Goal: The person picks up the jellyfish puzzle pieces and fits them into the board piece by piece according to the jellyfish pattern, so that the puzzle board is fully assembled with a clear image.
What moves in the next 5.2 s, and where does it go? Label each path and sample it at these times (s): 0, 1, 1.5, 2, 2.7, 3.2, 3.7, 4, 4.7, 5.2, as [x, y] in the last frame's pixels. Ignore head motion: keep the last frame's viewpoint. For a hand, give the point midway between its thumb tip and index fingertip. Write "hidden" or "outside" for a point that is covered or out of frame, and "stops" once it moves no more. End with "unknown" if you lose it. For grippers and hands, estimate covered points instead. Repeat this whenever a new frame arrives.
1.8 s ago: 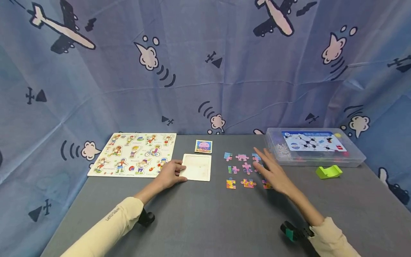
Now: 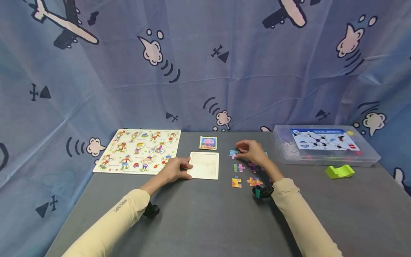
blue and pink corner puzzle piece: [234, 153] [233, 153] [233, 153] [233, 153] [229, 151] [223, 152] [217, 152] [212, 154] [205, 156] [201, 158]
right hand: [243, 151] [243, 152] [243, 151] [243, 152] [240, 150] [235, 150] [229, 151] [224, 152] [215, 153] [210, 156]

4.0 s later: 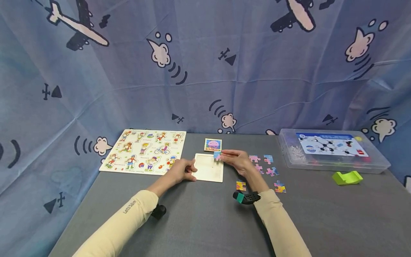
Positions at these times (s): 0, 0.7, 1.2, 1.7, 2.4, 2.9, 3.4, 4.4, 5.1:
blue and pink corner puzzle piece: [217, 156] [210, 158] [205, 160] [202, 159] stops
right hand: [228, 154] [220, 155] [215, 158] [211, 158] [210, 157] [223, 153] [241, 150] [265, 157] [262, 155]

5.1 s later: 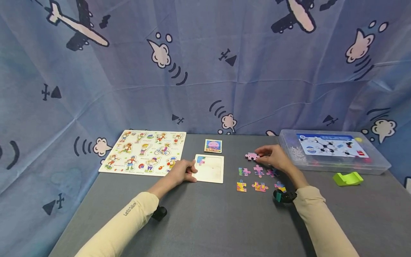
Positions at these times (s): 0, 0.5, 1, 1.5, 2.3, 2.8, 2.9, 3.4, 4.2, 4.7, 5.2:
pink edge puzzle piece: [252, 156] [250, 158] [250, 157] [248, 156] [241, 156] [234, 157] [232, 157] [222, 159] [211, 159] stops
right hand: [263, 156] [260, 157] [261, 156] [259, 156] [252, 156] [244, 157] [242, 157] [233, 159] [221, 160] stops

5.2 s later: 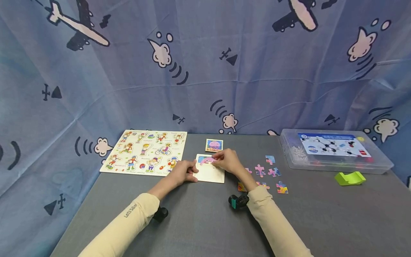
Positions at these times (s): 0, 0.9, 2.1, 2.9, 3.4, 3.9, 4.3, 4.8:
blue and pink corner puzzle piece: [270, 159] [270, 159] [270, 159] [270, 159] [270, 159] [268, 158] [267, 157] [263, 154]
right hand: [219, 160] [222, 158] [255, 153] [277, 156] [278, 158] [277, 157] [276, 155] [273, 153]

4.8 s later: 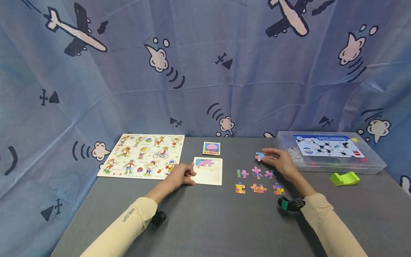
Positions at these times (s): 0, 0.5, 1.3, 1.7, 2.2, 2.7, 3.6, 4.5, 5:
blue and pink corner puzzle piece: [259, 156] [262, 155] [253, 157] [243, 159] [232, 160] [223, 159] [217, 162] stops
right hand: [269, 154] [272, 153] [264, 155] [254, 156] [243, 157] [234, 156] [227, 160] [225, 161] [222, 159]

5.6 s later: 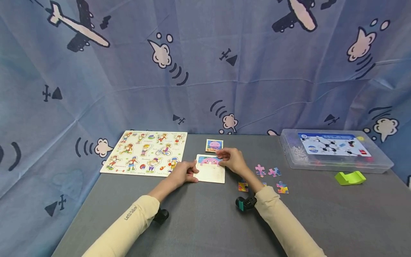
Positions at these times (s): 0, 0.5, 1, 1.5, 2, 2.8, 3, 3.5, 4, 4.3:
right hand: [225, 159] [225, 159] [225, 159] [235, 154] [249, 156] [257, 167] [257, 169] stops

